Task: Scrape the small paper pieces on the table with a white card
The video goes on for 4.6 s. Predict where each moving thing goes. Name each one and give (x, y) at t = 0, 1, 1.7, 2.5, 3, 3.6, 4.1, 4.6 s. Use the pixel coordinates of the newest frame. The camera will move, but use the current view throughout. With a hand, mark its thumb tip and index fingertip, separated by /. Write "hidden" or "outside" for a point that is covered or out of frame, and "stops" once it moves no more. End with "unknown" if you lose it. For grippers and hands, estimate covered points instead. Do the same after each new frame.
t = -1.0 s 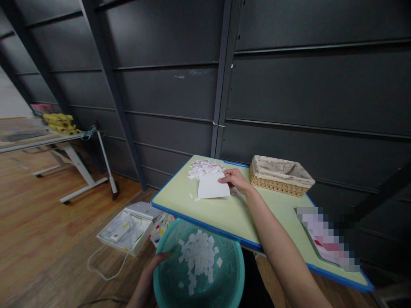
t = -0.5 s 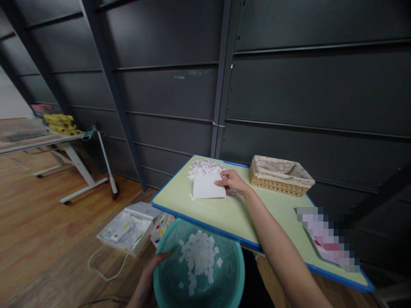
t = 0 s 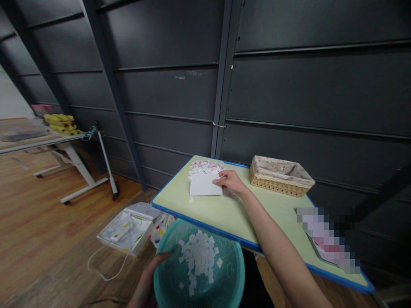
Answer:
white card: (205, 185) (211, 199) (208, 200) (208, 198) (224, 171) (222, 172) (222, 174) (219, 175)
small white paper piece: (191, 200) (196, 218) hidden hidden hidden hidden hidden hidden
right hand: (213, 183)/(221, 182) (218, 192)/(225, 189) (214, 195)/(220, 191) (216, 191)/(221, 189) (234, 164)/(233, 167) (230, 167)/(229, 167) stops

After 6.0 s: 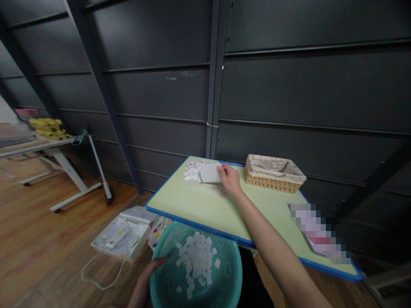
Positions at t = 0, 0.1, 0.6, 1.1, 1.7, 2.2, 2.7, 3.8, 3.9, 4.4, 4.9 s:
white card: (211, 173) (211, 173) (210, 174) (209, 175) (202, 189) (204, 188) (217, 173) (210, 175) (210, 176) (220, 174) (216, 175)
right hand: (220, 167)/(217, 168) (220, 167)/(218, 168) (219, 168)/(218, 169) (217, 169)/(216, 169) (209, 177)/(212, 182) (211, 177)/(212, 178) (224, 168)/(226, 170) (217, 172)/(221, 175) (218, 173)/(223, 175) (227, 169)/(232, 172) (223, 171)/(228, 174)

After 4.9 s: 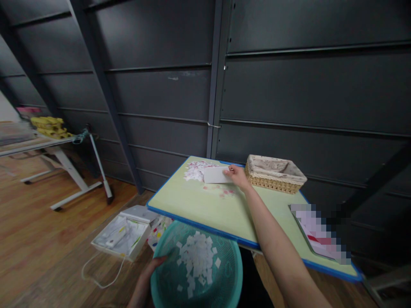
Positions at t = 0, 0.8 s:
white card: (217, 175) (206, 177)
right hand: (223, 171)/(229, 174) (214, 175)/(220, 177)

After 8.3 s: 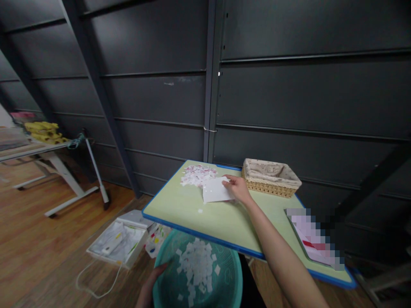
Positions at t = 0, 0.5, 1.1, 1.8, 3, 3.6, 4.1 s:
small white paper piece: hidden hidden hidden (205, 197) (204, 202) (202, 206) (200, 212)

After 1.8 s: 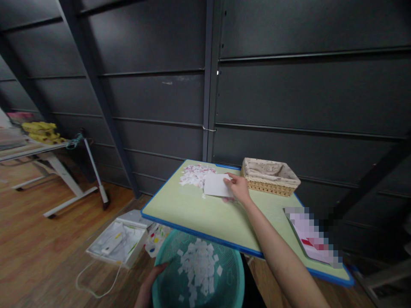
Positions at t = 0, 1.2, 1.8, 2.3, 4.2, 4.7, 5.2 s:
white card: (218, 185) (218, 187) (217, 192) (216, 196) (225, 182) (224, 184) (229, 182)
small white paper piece: (204, 196) (203, 201) (201, 205) (200, 211) hidden hidden hidden
right hand: (226, 180)/(224, 175) (226, 181)/(224, 177) (223, 184)/(219, 182) (221, 186)/(218, 185) (235, 174)/(233, 169) (234, 175)/(231, 170) (239, 173)/(236, 169)

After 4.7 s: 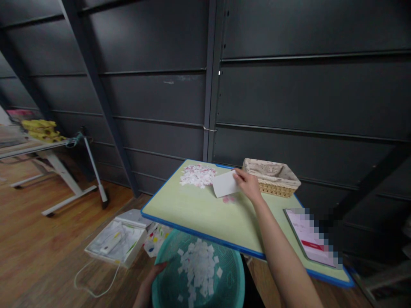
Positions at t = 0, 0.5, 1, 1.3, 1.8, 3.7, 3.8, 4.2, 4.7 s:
white card: (225, 184) (229, 182) (228, 184) (217, 179) (213, 182) (216, 184) (215, 186) stops
right hand: (235, 175)/(232, 171) (239, 174)/(237, 170) (238, 175)/(236, 171) (227, 178)/(224, 173) (223, 180)/(219, 176) (226, 179)/(222, 175) (225, 179)/(222, 176) (226, 179)/(222, 177) (223, 180)/(218, 179)

